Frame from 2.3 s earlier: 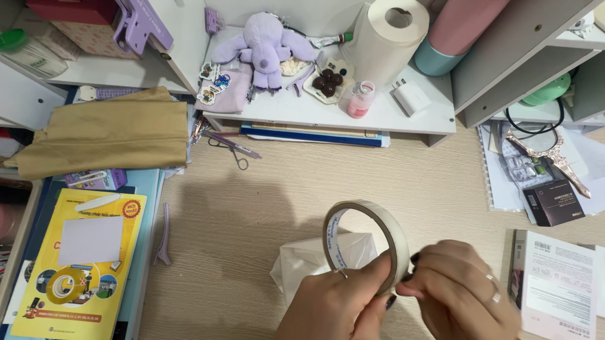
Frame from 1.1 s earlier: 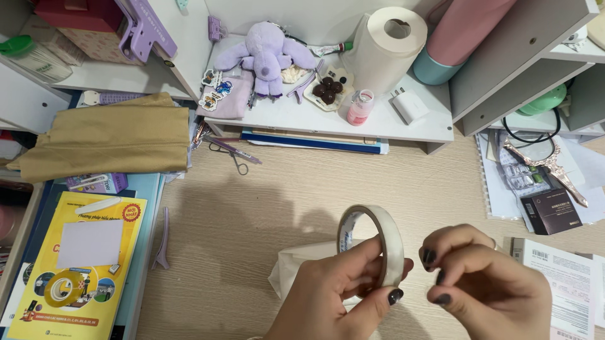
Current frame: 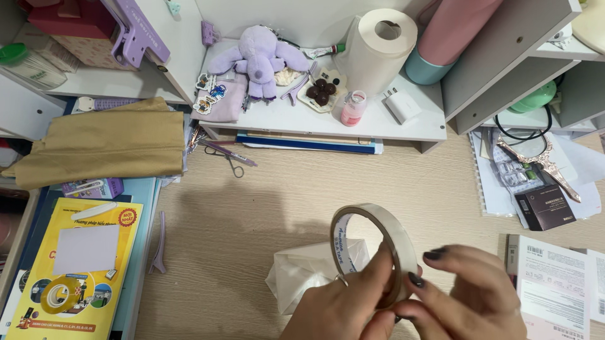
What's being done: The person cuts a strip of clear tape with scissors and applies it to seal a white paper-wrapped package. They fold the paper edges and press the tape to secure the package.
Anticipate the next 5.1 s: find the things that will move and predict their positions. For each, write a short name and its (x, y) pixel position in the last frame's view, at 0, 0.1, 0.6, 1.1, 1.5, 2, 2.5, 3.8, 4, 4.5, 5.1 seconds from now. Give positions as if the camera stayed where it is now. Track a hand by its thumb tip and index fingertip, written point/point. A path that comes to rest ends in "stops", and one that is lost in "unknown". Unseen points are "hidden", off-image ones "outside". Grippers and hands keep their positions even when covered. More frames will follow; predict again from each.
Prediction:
roll of clear tape: (373, 255) (373, 253) (370, 254) (368, 259) (363, 260) (374, 268) (366, 260) (454, 270) (458, 274) (419, 221) (411, 230)
small metal scissors: (227, 156) (227, 156) (227, 156) (227, 156) (227, 156) (227, 156) (227, 156) (222, 153) (227, 169) (220, 187) (226, 205)
purple pen: (230, 153) (230, 153) (230, 153) (230, 153) (230, 153) (230, 153) (230, 153) (223, 144) (219, 142) stops
left hand: (388, 308)/(386, 244) (390, 313)/(388, 246) (387, 298)/(390, 251) (382, 300)/(386, 255) (383, 297)/(391, 255) (391, 308)/(392, 257) (386, 307)/(379, 238) (239, 168)/(219, 145) (228, 176)/(220, 156) (225, 188)/(214, 175) (213, 204)/(224, 188)
right hand: (391, 306)/(408, 285) (401, 301)/(420, 282) (404, 303)/(419, 299) (396, 299)/(416, 291) (396, 298)/(416, 301) (406, 303)/(424, 301) (404, 287)/(423, 286) (520, 221)/(511, 230) (515, 233)/(539, 222) (444, 151)/(469, 137) (426, 160)/(450, 139)

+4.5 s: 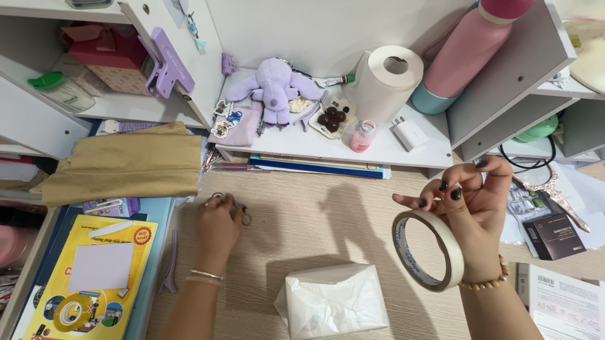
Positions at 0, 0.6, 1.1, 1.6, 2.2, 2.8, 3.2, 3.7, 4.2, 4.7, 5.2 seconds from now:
roll of clear tape: (428, 250) (421, 258) (434, 282) (441, 327) (430, 333) (388, 296) (339, 285) (331, 285) (323, 294) (327, 295) (333, 295)
small metal scissors: (235, 209) (241, 227) (242, 224) (331, 303) (368, 305) (363, 300) (315, 289) (304, 288) (285, 303) (293, 305) (303, 301)
left hand: (239, 210)/(229, 197) (227, 226)/(238, 210) (235, 234)/(237, 224) (331, 318)/(334, 285) outside/(351, 333) (401, 331)/(381, 317) (361, 312)/(340, 297) (350, 309)/(328, 293) (341, 320)/(320, 301) (346, 324)/(323, 307) (353, 324)/(329, 305)
right hand: (451, 186)/(473, 173) (434, 193)/(456, 174) (439, 211)/(462, 184) (439, 258)/(488, 217) (427, 268)/(471, 234) (428, 219)/(458, 200) (411, 162)/(422, 156) (410, 162)/(427, 144) (436, 165)/(445, 153) (437, 165)/(479, 109) (439, 165)/(477, 117)

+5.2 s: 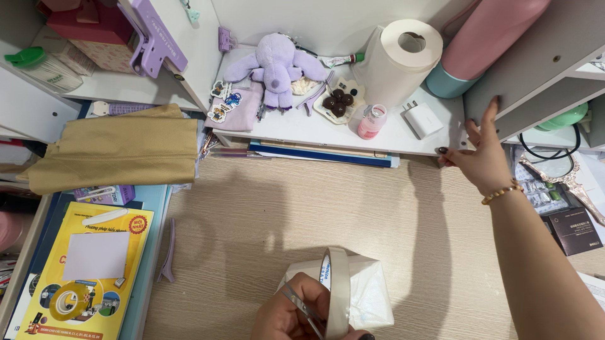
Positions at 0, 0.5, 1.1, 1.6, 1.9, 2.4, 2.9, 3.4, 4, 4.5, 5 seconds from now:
roll of clear tape: (336, 291) (348, 288) (354, 295) (393, 301) (383, 299) (401, 282) (399, 287) (391, 297) (405, 316) (400, 297) (402, 292)
left hand: (356, 323)/(331, 302) (375, 329)/(349, 318) (379, 334)/(356, 318) outside outside (415, 335)/(381, 339) (403, 333)/(392, 314) (346, 323)/(350, 325) (353, 337)/(357, 336) (347, 327)/(355, 316) (349, 326)/(353, 313)
right hand: (453, 151)/(500, 97) (417, 202)/(407, 180) outside/(382, 316) (447, 327)/(414, 315) outside (446, 313)/(403, 283) (419, 317)/(395, 294) (434, 281)/(427, 321) (435, 334)/(413, 311) (469, 315)/(411, 274) (461, 324)/(420, 273)

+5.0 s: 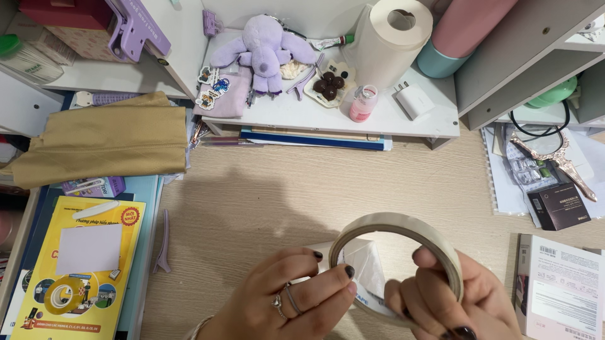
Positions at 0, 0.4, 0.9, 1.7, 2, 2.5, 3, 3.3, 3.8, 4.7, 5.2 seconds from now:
roll of clear tape: (396, 269) (397, 272) (411, 245) (413, 234) (381, 227) (384, 278) (383, 288) (383, 290) (393, 290) (437, 266) (436, 256)
small metal scissors: hidden hidden (317, 310) (394, 333) (371, 325) (346, 293) (352, 283) (337, 285) (356, 261) (285, 114) (352, 219)
left hand: (344, 305)/(348, 292) (347, 304)/(352, 290) (361, 274)/(351, 262) (405, 291)/(409, 249) (384, 275)/(387, 256) outside/(316, 292) (344, 327)/(303, 302) (306, 313)/(278, 323) (384, 245)/(382, 235) (297, 121)/(294, 125) (389, 215)/(391, 187)
right hand: (455, 297)/(414, 251) (471, 272)/(410, 255) (408, 297)/(417, 215) (389, 284)/(412, 215) (402, 279)/(400, 245) (403, 253)/(392, 247) (391, 272)/(382, 264) (400, 264)/(391, 257) (408, 257)/(395, 234) (465, 238)/(446, 220) (499, 234)/(481, 207)

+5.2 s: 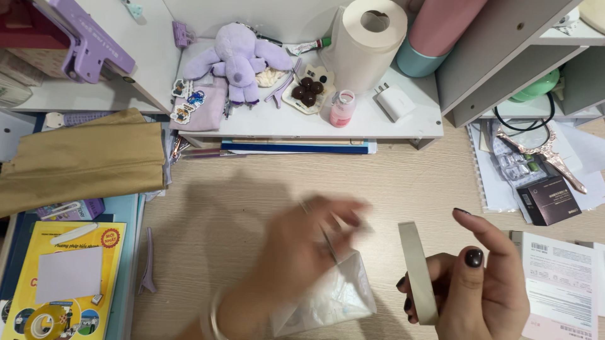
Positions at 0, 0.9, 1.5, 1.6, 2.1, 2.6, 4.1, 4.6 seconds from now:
roll of clear tape: (417, 273) (428, 279) (434, 278) (431, 279) (410, 280) (398, 282) (371, 262) (362, 265)
small metal scissors: (327, 241) hidden hidden hidden outside outside (317, 289) (324, 313)
left hand: (365, 234)/(365, 206) (425, 321)/(415, 294) (429, 328)/(414, 308) (416, 328)/(407, 307) (400, 323)/(391, 302) (394, 318)/(392, 294) (375, 274)/(360, 232) (382, 280)/(370, 254)
right hand: (477, 250)/(461, 219) (489, 277)/(484, 279) (462, 292)/(449, 300) (456, 294)/(438, 300) (461, 293)/(466, 301) (439, 299)/(453, 278) (402, 306)/(401, 259) (409, 297)/(397, 261)

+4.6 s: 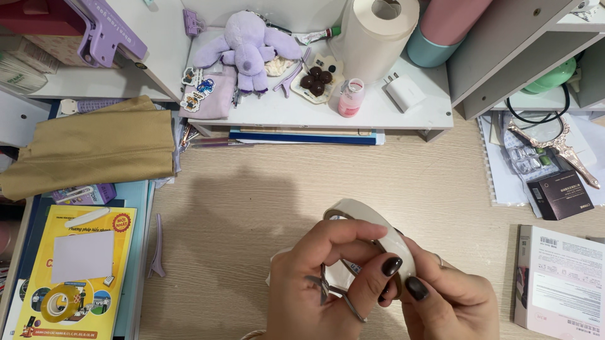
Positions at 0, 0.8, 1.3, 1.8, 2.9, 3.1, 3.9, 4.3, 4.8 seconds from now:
roll of clear tape: (371, 247) (383, 254) (375, 251) (386, 245) (353, 227) (368, 234) (321, 227) (367, 247) (382, 257)
small metal scissors: (333, 290) (326, 283) (333, 300) (344, 317) (342, 298) (331, 299) (281, 299) (320, 314) hidden
left hand: (392, 259)/(380, 234) (394, 266)/(384, 240) (403, 270)/(391, 247) (415, 289)/(405, 228) (380, 269)/(376, 208) (384, 277)/(373, 211) (334, 268)/(317, 215) (379, 308)/(367, 241) (385, 317)/(382, 267)
right hand: (417, 281)/(405, 245) (434, 287)/(414, 252) (431, 287)/(413, 253) (432, 302)/(427, 242) (458, 273)/(463, 272) (462, 284)/(467, 272) (444, 122)/(462, 131) (453, 210)/(425, 208) (418, 303)/(391, 277)

